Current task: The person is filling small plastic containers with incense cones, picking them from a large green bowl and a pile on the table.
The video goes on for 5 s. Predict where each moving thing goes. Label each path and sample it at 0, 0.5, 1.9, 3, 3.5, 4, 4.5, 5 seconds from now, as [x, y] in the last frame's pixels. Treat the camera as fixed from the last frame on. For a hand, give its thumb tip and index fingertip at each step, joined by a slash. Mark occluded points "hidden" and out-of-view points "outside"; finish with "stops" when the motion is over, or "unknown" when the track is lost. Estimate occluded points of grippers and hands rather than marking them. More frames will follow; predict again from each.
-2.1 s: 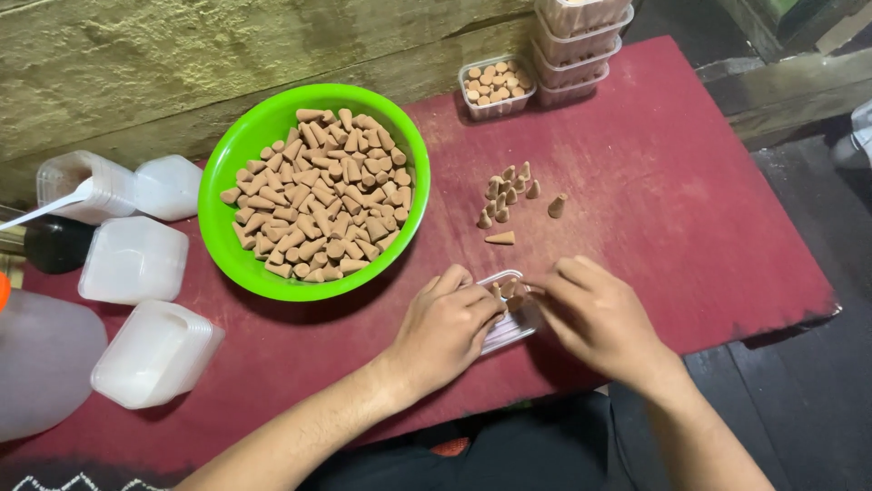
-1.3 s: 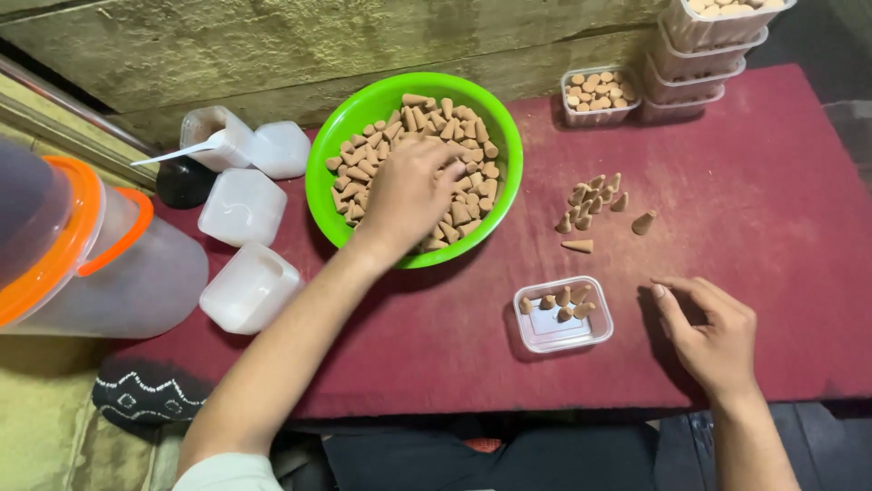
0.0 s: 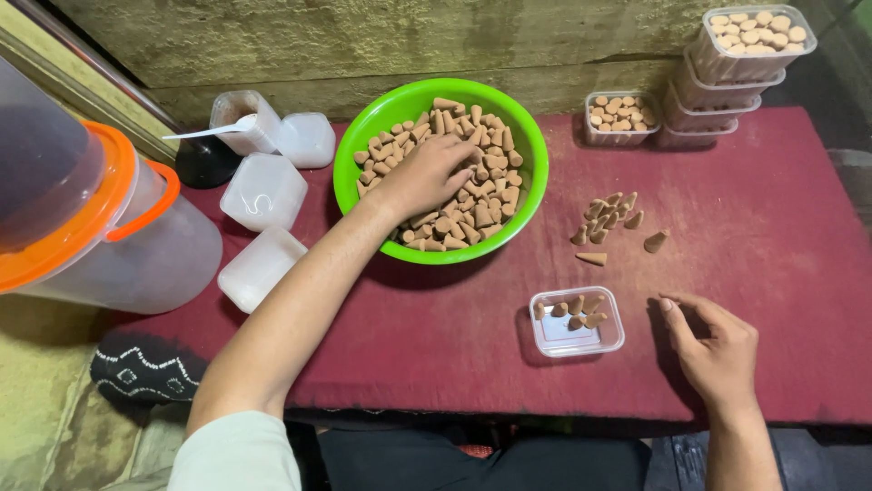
brown incense cone: hidden [473, 212] [616, 330] hidden hidden hidden hidden hidden
brown incense cone: hidden hidden [493, 313] [493, 318] [563, 323] [557, 323] stops
brown incense cone: hidden hidden [498, 327] [503, 325] [493, 321] [497, 329] [509, 353] [608, 328]
left hand: [471, 172]/[475, 168] [473, 222]/[476, 202] [492, 316]/[493, 299] [491, 320]/[493, 303] [484, 314]/[490, 307] [500, 337]/[489, 309] [519, 365]/[511, 345] [494, 349]/[490, 335]
right hand: [664, 303]/[663, 295] [665, 297]/[665, 289] [607, 333]/[618, 318] [498, 330]/[496, 328] [574, 320]/[560, 319] [561, 313]/[551, 312] [516, 359]/[515, 350] [623, 338]/[615, 328]

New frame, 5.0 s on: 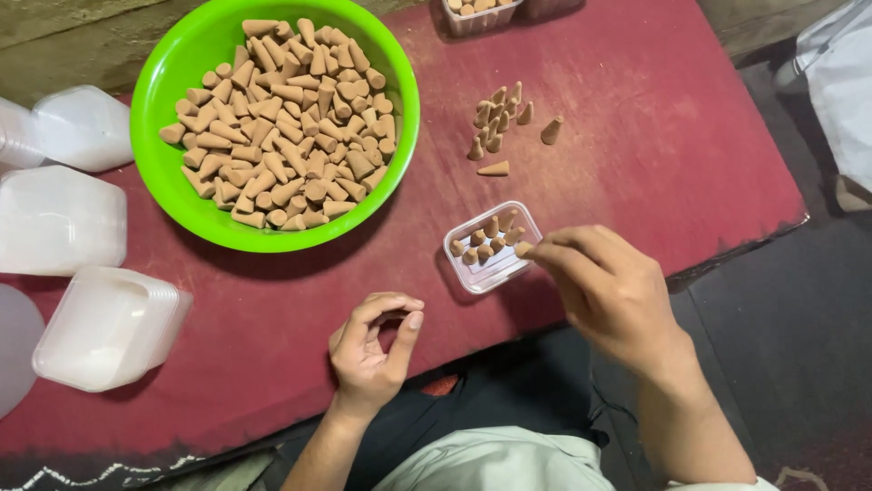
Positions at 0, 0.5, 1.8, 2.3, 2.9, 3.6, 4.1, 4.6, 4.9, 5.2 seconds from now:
brown incense cone: hidden hidden hidden hidden hidden hidden [365, 112] [524, 245] hidden hidden
left hand: [415, 316]/[405, 304] [414, 312]/[405, 296] [333, 148]/[334, 134] [323, 150]/[362, 127] [320, 143]/[354, 125] [320, 136]/[346, 138] [355, 128]/[361, 106] [514, 257]/[516, 247] [499, 263]/[504, 254] [488, 264]/[491, 265]
right hand: [541, 258]/[530, 250] [544, 252]/[527, 255] [568, 201]/[580, 211] [565, 206]/[574, 212] [566, 206]/[571, 207] [565, 207]/[571, 209] [566, 205]/[572, 209] [567, 204]/[572, 203] stops

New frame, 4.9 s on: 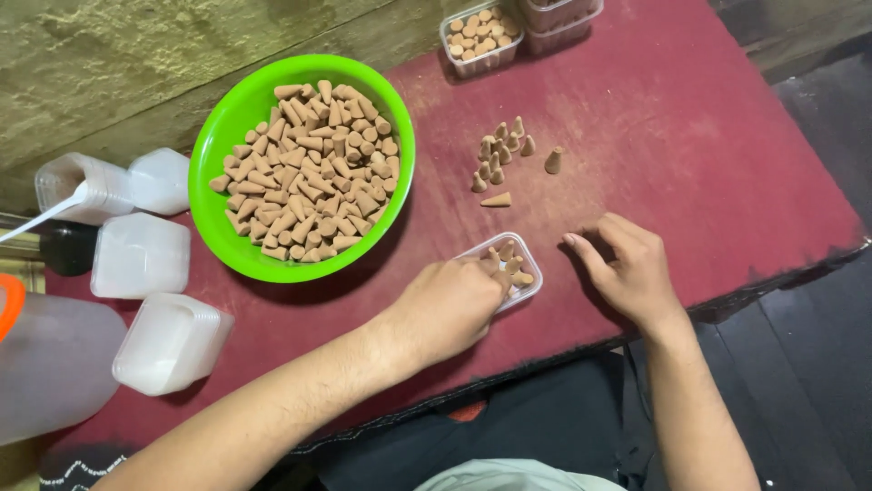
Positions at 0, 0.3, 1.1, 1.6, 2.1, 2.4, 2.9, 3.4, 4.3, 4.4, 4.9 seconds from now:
left hand: [487, 297]/[494, 289] [483, 297]/[488, 298] [493, 297]/[495, 297] [517, 286]/[525, 288] [522, 282]/[519, 287] [517, 282]/[517, 287] [504, 292]/[511, 287] [509, 292]/[509, 294] [505, 296]/[500, 286] [490, 290]/[490, 280] [347, 321]/[343, 306]
right hand: [563, 238]/[575, 239] [567, 238]/[574, 237] [567, 240]/[571, 237] [567, 240]/[571, 238] [566, 240]/[570, 237] [567, 239]/[571, 236] [564, 238]/[568, 233] [563, 237]/[567, 236] [517, 294]/[512, 287] [517, 290]/[509, 287] [512, 294]/[508, 293]

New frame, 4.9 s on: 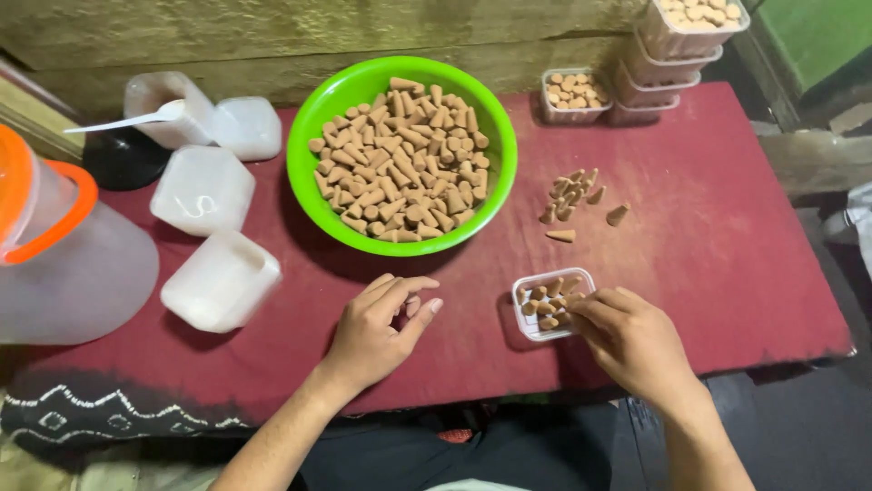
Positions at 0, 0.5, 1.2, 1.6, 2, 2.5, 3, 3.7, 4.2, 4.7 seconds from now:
brown incense cone: hidden hidden [407, 178] [451, 184] [540, 317] [566, 324] [537, 322] [533, 329] stops
brown incense cone: hidden hidden hidden hidden [530, 304] [516, 305] [500, 284] [541, 293] hidden hidden
left hand: [434, 303]/[437, 288] [381, 201]/[381, 184] [420, 184]/[420, 168] [457, 188]/[462, 169] [550, 316]/[554, 298] [527, 311]/[513, 294] [488, 285]/[491, 282] [543, 297]/[544, 291] [545, 311]/[544, 304] [536, 318]/[531, 322]
right hand: [575, 319]/[572, 316] [626, 279]/[624, 276] [619, 282]/[616, 277] [626, 279]/[622, 277] [577, 345]/[596, 321] [588, 323]/[593, 315] [563, 310]/[549, 306] [609, 311]/[612, 301] [637, 326]/[639, 324] [644, 325]/[641, 322]

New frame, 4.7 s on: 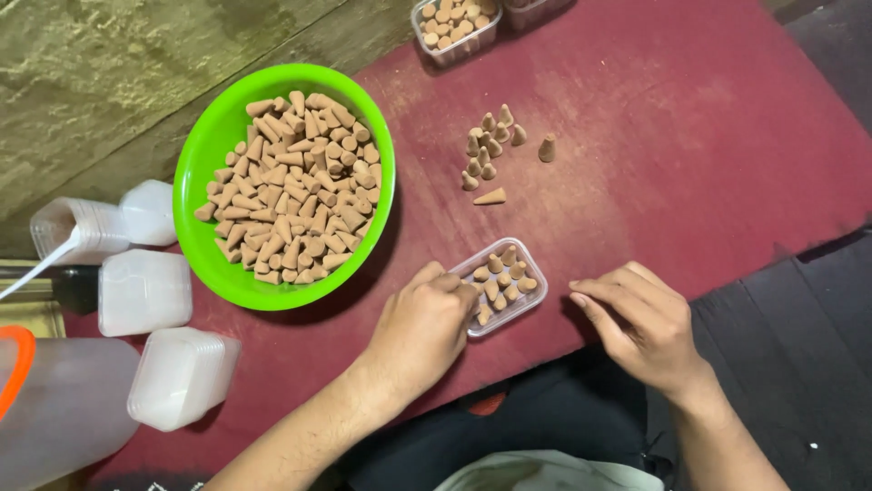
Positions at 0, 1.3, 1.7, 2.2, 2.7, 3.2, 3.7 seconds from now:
brown incense cone: hidden hidden hidden hidden [298, 234] [333, 263] [464, 317]
left hand: [469, 308]/[465, 314] [229, 239]/[255, 196] [266, 240]/[294, 219] [292, 247]/[304, 235] [286, 239]/[304, 226] [328, 276]/[320, 266] [458, 324]/[464, 314]
right hand: [573, 289]/[567, 288] [574, 234]/[570, 235] [570, 235]/[567, 234] [564, 235]/[561, 232] [566, 237]/[561, 233] [566, 233]/[558, 233] [479, 316]/[472, 312]

